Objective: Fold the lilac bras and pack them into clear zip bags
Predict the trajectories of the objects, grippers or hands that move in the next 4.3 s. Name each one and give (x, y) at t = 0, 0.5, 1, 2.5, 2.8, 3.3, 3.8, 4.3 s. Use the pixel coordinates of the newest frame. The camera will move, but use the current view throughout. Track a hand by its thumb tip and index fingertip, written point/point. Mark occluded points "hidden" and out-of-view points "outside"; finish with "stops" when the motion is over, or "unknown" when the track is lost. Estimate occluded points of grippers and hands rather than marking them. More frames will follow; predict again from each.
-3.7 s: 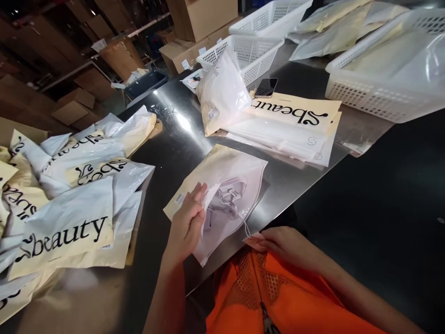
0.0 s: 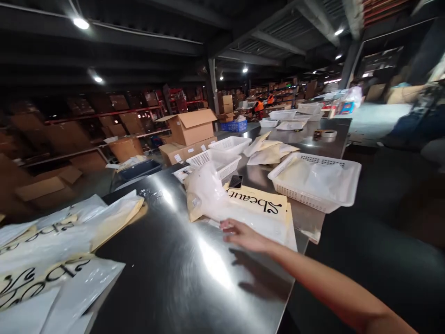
clear and cream zip bag: hidden outside outside (190, 291) (185, 318) (206, 301) (217, 293) (218, 287)
right hand: (226, 240)/(224, 228) (223, 326)/(215, 304) (223, 326)/(216, 303) (240, 278)/(253, 290) outside (261, 279)/(278, 293) (241, 286)/(248, 275) (244, 287)/(242, 271)

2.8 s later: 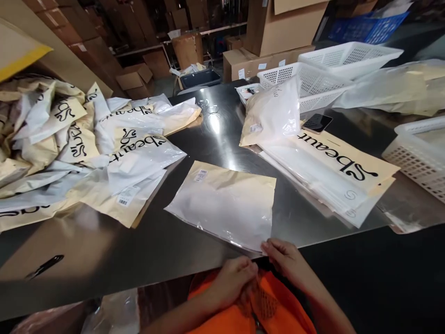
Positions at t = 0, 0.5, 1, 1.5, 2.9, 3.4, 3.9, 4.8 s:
clear and cream zip bag: (224, 204) (241, 205) (247, 206) (262, 206) (223, 210) (227, 207) (214, 193) (214, 193)
lilac bra: hidden hidden hidden (255, 205) hidden hidden (236, 207) (207, 215)
left hand: (259, 263)/(256, 281) (185, 231)/(185, 248) (235, 240)/(234, 234) (225, 179)/(222, 184) (187, 184)/(187, 186) (245, 295)/(254, 243) (163, 222)/(166, 214) unknown
right hand: (261, 241)/(272, 261) (306, 221)/(317, 238) (281, 214)/(289, 211) (286, 216)/(292, 206) unknown

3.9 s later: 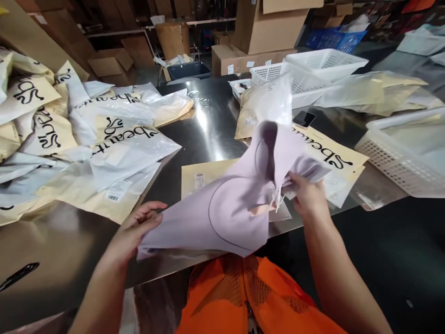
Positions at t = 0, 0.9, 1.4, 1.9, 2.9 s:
lilac bra: (240, 195) (210, 205) (216, 206) (223, 206) (220, 208)
right hand: (283, 177)/(298, 171) (296, 177)/(299, 175) unknown

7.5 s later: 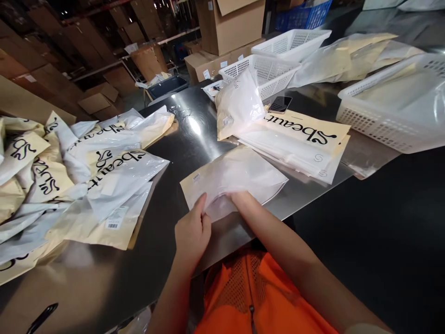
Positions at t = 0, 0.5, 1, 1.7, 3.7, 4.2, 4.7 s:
clear and cream zip bag: (231, 182) (230, 186) (232, 184) (233, 187) (340, 57) stops
clear and cream zip bag: (125, 173) (125, 173) (125, 173) (125, 173) (125, 173) (122, 171) (116, 169)
left hand: (202, 215)/(205, 197) (198, 225)/(195, 214) (196, 226)/(198, 239) (196, 232)/(195, 251) unknown

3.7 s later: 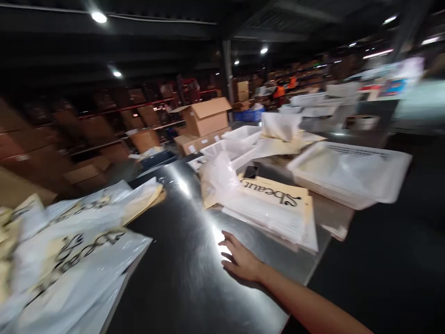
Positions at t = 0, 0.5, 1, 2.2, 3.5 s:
clear and cream zip bag: (87, 264) (93, 262) (87, 261) (196, 275) (213, 292)
right hand: (227, 262)/(220, 245) (225, 247)/(225, 248) (226, 250)/(225, 254) (242, 294)/(251, 309) (249, 266)/(260, 252)

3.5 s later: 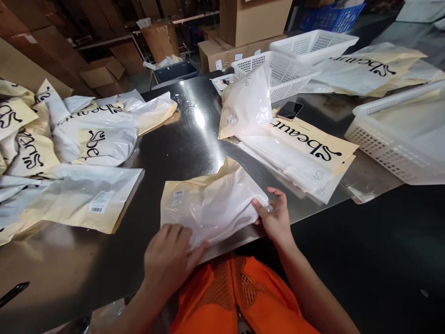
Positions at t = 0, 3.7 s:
clear and cream zip bag: (212, 206) (188, 194)
left hand: (203, 239)/(189, 241) (173, 294)/(159, 314)
right hand: (252, 198)/(266, 191) (304, 111)/(293, 113)

